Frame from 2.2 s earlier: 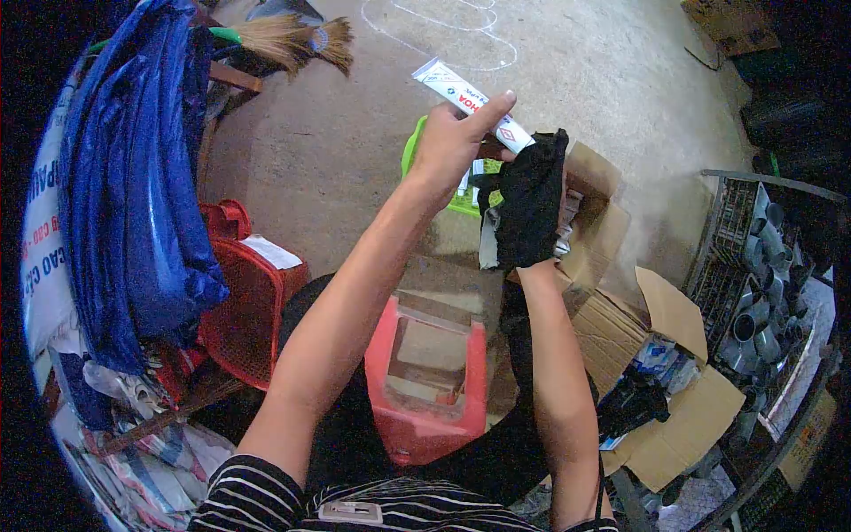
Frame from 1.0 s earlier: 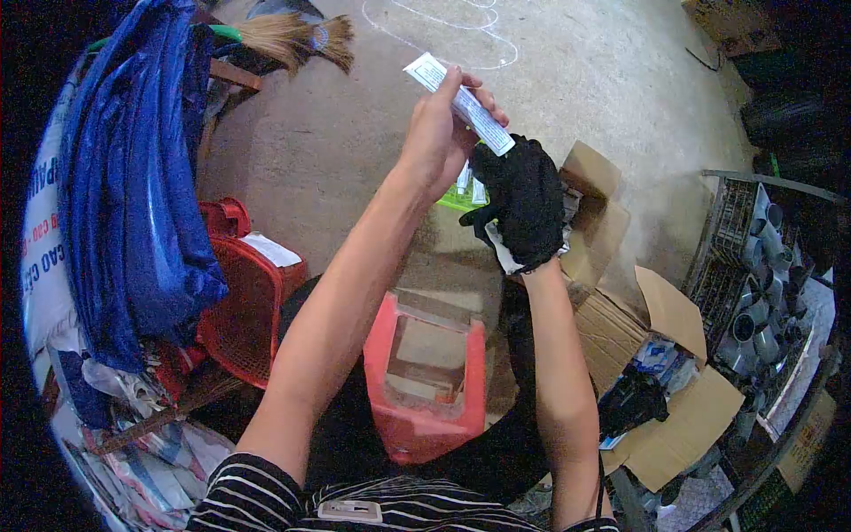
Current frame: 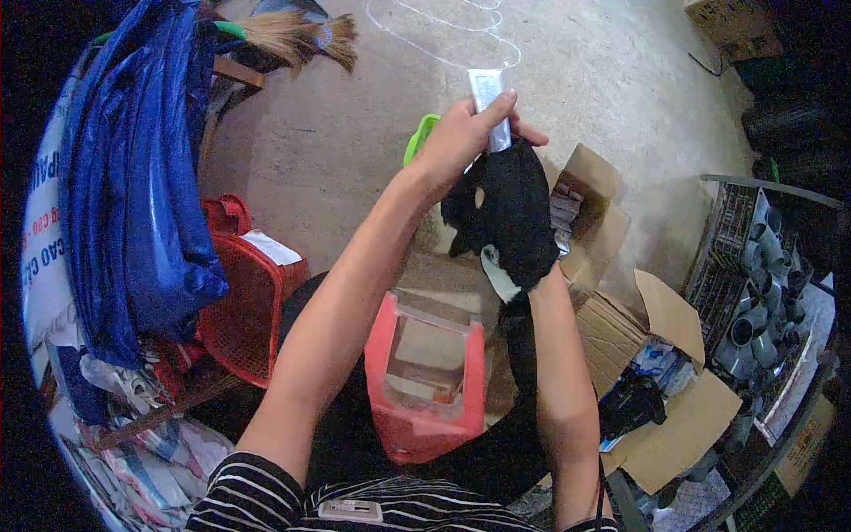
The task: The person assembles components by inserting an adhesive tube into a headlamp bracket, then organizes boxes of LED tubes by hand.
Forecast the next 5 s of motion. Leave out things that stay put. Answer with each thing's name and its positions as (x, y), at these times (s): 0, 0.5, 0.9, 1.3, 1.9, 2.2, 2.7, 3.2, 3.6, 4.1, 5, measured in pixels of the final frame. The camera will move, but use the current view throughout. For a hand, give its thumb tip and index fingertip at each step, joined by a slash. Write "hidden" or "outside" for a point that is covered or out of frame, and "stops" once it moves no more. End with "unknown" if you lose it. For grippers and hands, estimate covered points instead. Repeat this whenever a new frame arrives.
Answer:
white adhesive tube: (493, 117) (445, 102) (470, 131) (463, 101) (465, 131) (454, 107) (445, 120) (450, 124) (441, 119) (434, 122) (434, 121)
black cloth rag: (508, 215) (491, 205) (493, 223) (504, 221) (479, 228) (501, 219) (484, 194) (489, 197) (476, 200) (476, 199) (493, 187)
left hand: (511, 89)/(517, 123) (472, 75)/(472, 118) (485, 71)/(484, 105) (498, 86)/(495, 125) (477, 68)/(478, 105) (475, 72)/(477, 107) (421, 58)/(437, 87) (431, 56)/(438, 89) (421, 55)/(428, 87) (422, 58)/(426, 84) (408, 69)/(416, 89)
right hand: (468, 183)/(478, 160) (484, 181)/(489, 164) (483, 200)/(486, 175) (483, 181)/(476, 178) (483, 198)/(472, 184) (477, 188)/(470, 182) (485, 190)/(496, 173) (504, 208)/(500, 193) (491, 202)/(497, 190) (490, 197)/(481, 179) (498, 192)/(501, 181)

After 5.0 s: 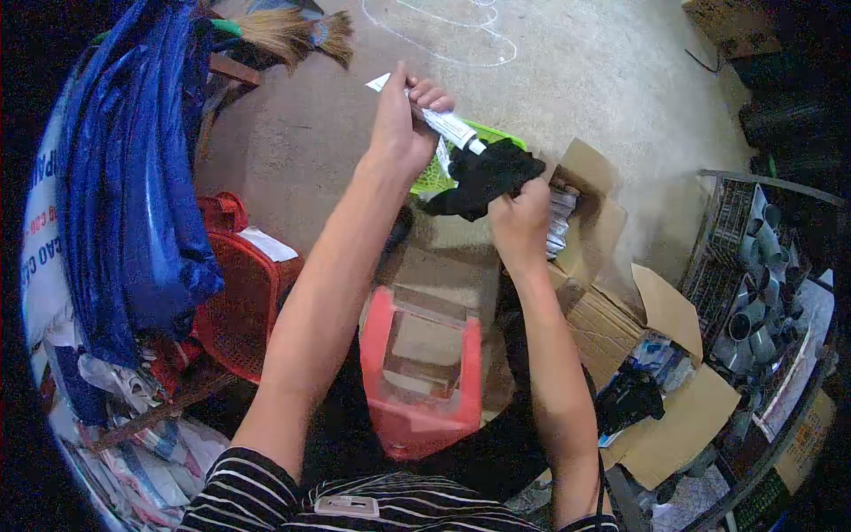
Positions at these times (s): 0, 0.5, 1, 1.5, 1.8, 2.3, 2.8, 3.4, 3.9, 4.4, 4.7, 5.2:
white adhesive tube: (428, 114) (440, 110) (450, 106) (459, 112) (459, 112) (463, 105) (448, 111) (491, 121) (539, 115) (578, 112) (580, 111) (586, 135)
black cloth rag: (487, 180) (507, 170) (489, 177) (522, 168) (516, 169) (508, 172) (517, 163) (496, 196) (504, 181) (538, 153) (546, 157) (556, 163)
left hand: (402, 63)/(410, 82) (401, 63)/(424, 83) (424, 47)/(444, 81) (442, 75)/(452, 92) (436, 74)/(454, 90) (451, 61)/(468, 81) (428, 62)/(457, 81) (500, 85)/(512, 130) (514, 93)/(509, 115) (532, 142)/(514, 142) (532, 140)/(518, 146) (539, 159)/(532, 147)
right hand: (492, 184)/(495, 174) (512, 176)/(515, 170) (507, 182)/(502, 171) (522, 168)/(528, 156) (519, 169)/(525, 160) (521, 177)/(521, 168) (515, 164)/(516, 151) (494, 189)/(491, 173) (517, 168)/(510, 155) (547, 160)/(546, 150) (551, 159)/(553, 141) (561, 151)/(553, 130)

